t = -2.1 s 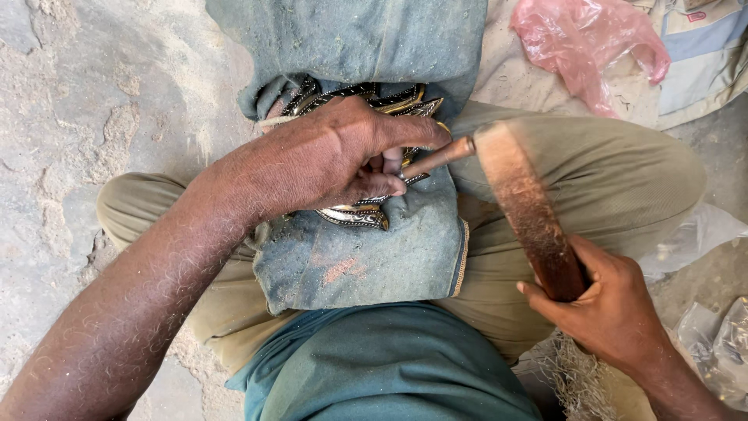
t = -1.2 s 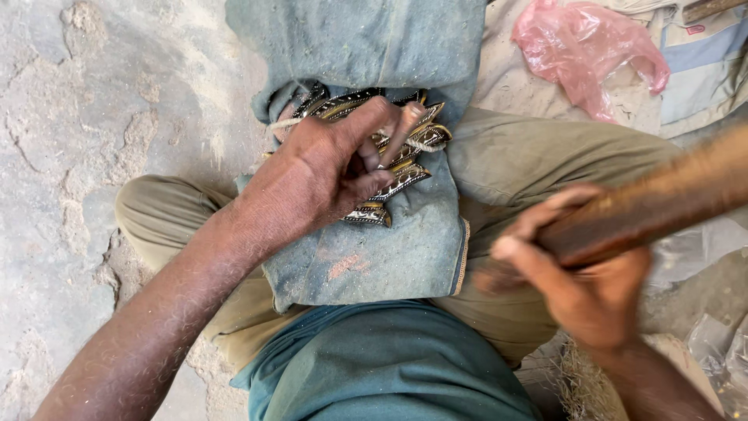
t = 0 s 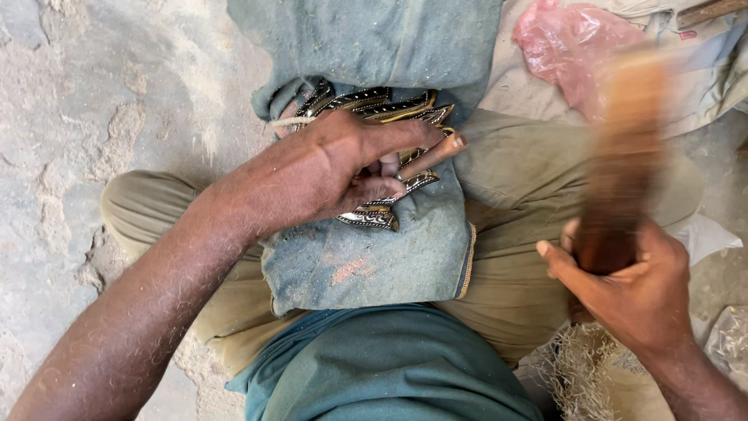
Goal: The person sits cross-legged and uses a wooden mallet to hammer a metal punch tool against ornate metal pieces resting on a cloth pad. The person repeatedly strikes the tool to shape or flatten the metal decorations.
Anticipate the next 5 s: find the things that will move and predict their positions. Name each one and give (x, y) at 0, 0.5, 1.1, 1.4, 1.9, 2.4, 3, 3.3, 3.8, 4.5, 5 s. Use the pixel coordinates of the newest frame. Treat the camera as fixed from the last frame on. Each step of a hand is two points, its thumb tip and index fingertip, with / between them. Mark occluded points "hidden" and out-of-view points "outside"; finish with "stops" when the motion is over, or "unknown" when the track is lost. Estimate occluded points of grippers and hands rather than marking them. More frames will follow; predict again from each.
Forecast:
wooden mallet: (619, 181) (546, 214) (593, 210) (656, 308) (654, 146) (553, 196) (659, 202) (574, 212) (644, 287) (655, 154) (680, 297)
metal punch tool: (431, 157) (436, 164) (439, 170) (424, 148) (420, 146) (427, 161) (428, 168) (428, 171) (411, 145) (407, 146) (379, 97)
left hand: (404, 193)/(446, 131) (398, 200)/(454, 142) (397, 198)/(455, 146) (400, 182)/(426, 127) (391, 183)/(426, 125) (390, 198)/(438, 134) (390, 202)/(447, 144) (394, 200)/(448, 143) (388, 186)/(429, 116) (380, 186)/(417, 124) (384, 162)/(396, 85)
right hand: (546, 253)/(568, 240) (534, 271)/(561, 257) (543, 278)/(565, 260) (572, 272)/(624, 253) (565, 238)/(589, 220) (534, 266)/(560, 242) (539, 273)/(567, 249) (554, 275)/(580, 251) (555, 253)/(604, 230) (566, 244)/(594, 224) (557, 274)/(604, 261)

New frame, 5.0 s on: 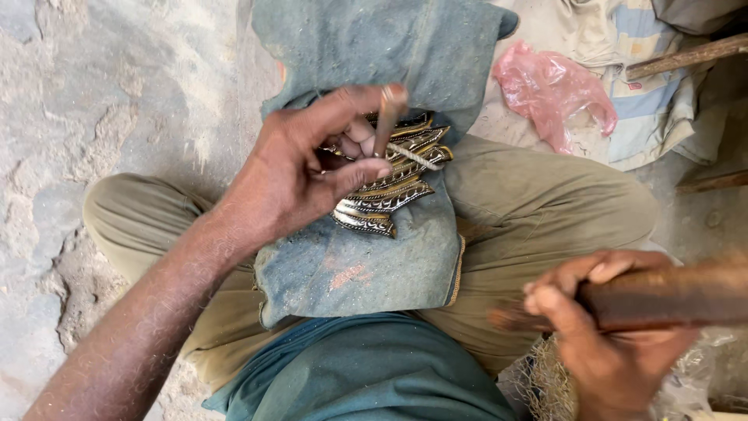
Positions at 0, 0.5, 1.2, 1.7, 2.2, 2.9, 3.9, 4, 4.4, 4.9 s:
wooden mallet: (637, 298) (638, 234) (519, 171) (526, 185) (568, 184) (610, 288) (562, 167) (507, 185) (516, 182) (525, 181)
metal punch tool: (387, 120) (413, 128) (415, 136) (418, 142) (428, 151) (413, 146) (415, 144) (413, 147) (419, 154) (420, 157)
left hand: (387, 179)/(404, 112) (395, 170)/(411, 117) (397, 176)/(414, 120) (398, 179)/(423, 128) (405, 183)/(438, 135) (393, 186)/(413, 136) (393, 183)/(419, 127) (394, 181)/(422, 128) (394, 187)/(430, 137) (388, 188)/(437, 130)
right hand: (536, 282)/(575, 269) (565, 264)/(597, 220) (526, 246)/(547, 219) (522, 255)/(542, 227) (515, 261)/(530, 228) (544, 273)/(596, 239) (522, 252)/(538, 218) (519, 259)/(533, 223) (514, 256)/(533, 226) (509, 258)/(528, 226)

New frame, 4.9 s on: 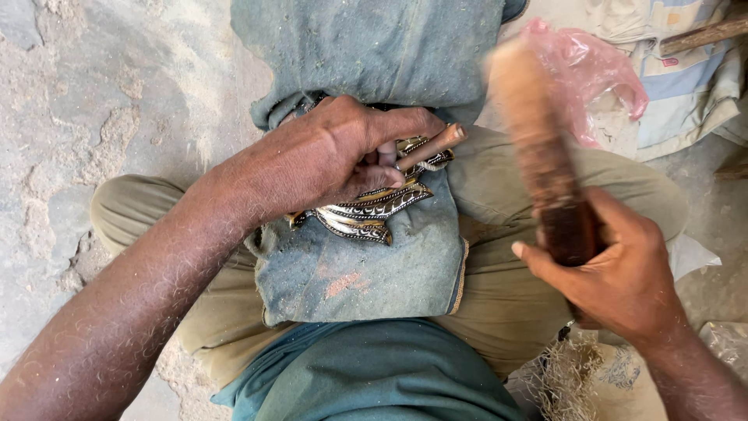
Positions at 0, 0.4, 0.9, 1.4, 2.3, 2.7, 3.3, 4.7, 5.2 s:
wooden mallet: (546, 173) (539, 185) (646, 146) (575, 135) (534, 141) (562, 144) (503, 169) (572, 175) (524, 189)
metal punch tool: (429, 149) (423, 150) (407, 135) (415, 145) (425, 155) (429, 159) (422, 163) (448, 151) (448, 159)
left hand: (395, 182)/(447, 120) (402, 177)/(448, 122) (390, 169)/(413, 116) (393, 181)/(418, 126) (390, 191)/(439, 131) (389, 194)/(439, 135) (396, 193)/(442, 140) (424, 184)/(446, 139) (418, 188)/(448, 145)
right hand: (527, 257)/(549, 222) (522, 263)/(542, 224) (530, 224)/(561, 186) (509, 229)/(529, 194) (506, 234)/(532, 199) (506, 234)/(530, 200) (500, 262)/(520, 232) (545, 267)/(569, 237) (530, 272)/(546, 240)

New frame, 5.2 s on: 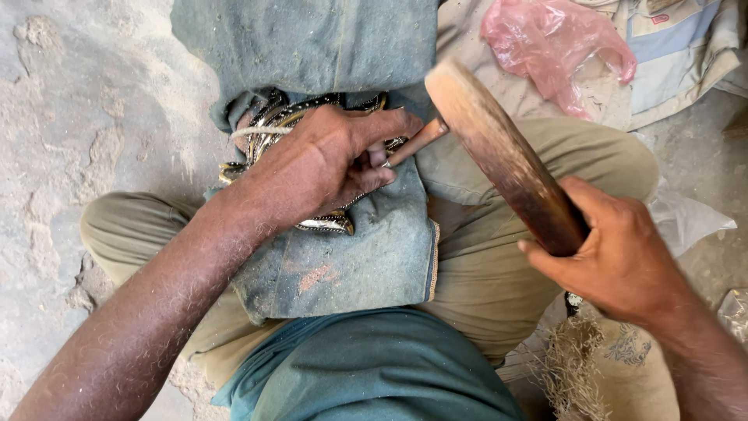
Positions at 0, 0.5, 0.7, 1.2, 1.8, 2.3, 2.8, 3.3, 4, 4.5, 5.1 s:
wooden mallet: (511, 164) (530, 168) (519, 182) (581, 187) (608, 155) (543, 123) (541, 132) (546, 141) (497, 181) (508, 184) (499, 197)
metal punch tool: (416, 143) (414, 148) (417, 153) (422, 154) (382, 133) (386, 130) (397, 139) (401, 144) (401, 151) (402, 153) (404, 156)
left hand: (389, 176)/(413, 128) (390, 186)/(425, 127) (392, 190)/(431, 127) (391, 188)/(427, 140) (377, 174)/(371, 137) (374, 171)/(378, 115) (375, 179)/(397, 114) (380, 179)/(401, 123) (382, 184)/(406, 128) stops
right hand: (524, 251)/(539, 215) (520, 253)/(537, 220) (521, 266)/(538, 227) (525, 263)/(546, 236) (535, 250)/(555, 221) (538, 223)/(566, 195) (533, 224)/(553, 190) (511, 238)/(532, 209) (505, 262)/(525, 236) (508, 268)/(528, 240) (514, 285)/(534, 263)

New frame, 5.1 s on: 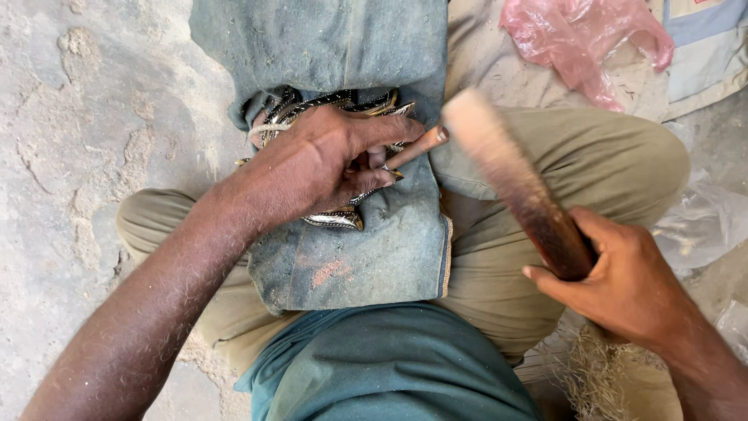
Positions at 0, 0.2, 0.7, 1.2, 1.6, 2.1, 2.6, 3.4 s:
wooden mallet: (522, 189) (660, 238) (545, 124) (576, 137) (522, 139) (594, 137) (493, 164) (610, 158)
metal punch tool: (416, 149) (395, 136) (392, 140) (401, 142) (402, 149) (412, 157) (413, 160) (417, 151)
left hand: (391, 177)/(420, 125) (382, 177)/(388, 135) (383, 168)/(398, 114) (375, 178)/(400, 122) (379, 179)/(400, 135) (386, 189)/(416, 137) (393, 191)/(436, 141) (399, 183)/(429, 134)
right hand: (538, 282)/(560, 259) (545, 249)/(572, 221) (538, 236)/(571, 214) (531, 239)/(563, 210) (513, 237)/(544, 211) (503, 232)/(532, 207) (508, 248)/(534, 220) (514, 248)/(541, 225)

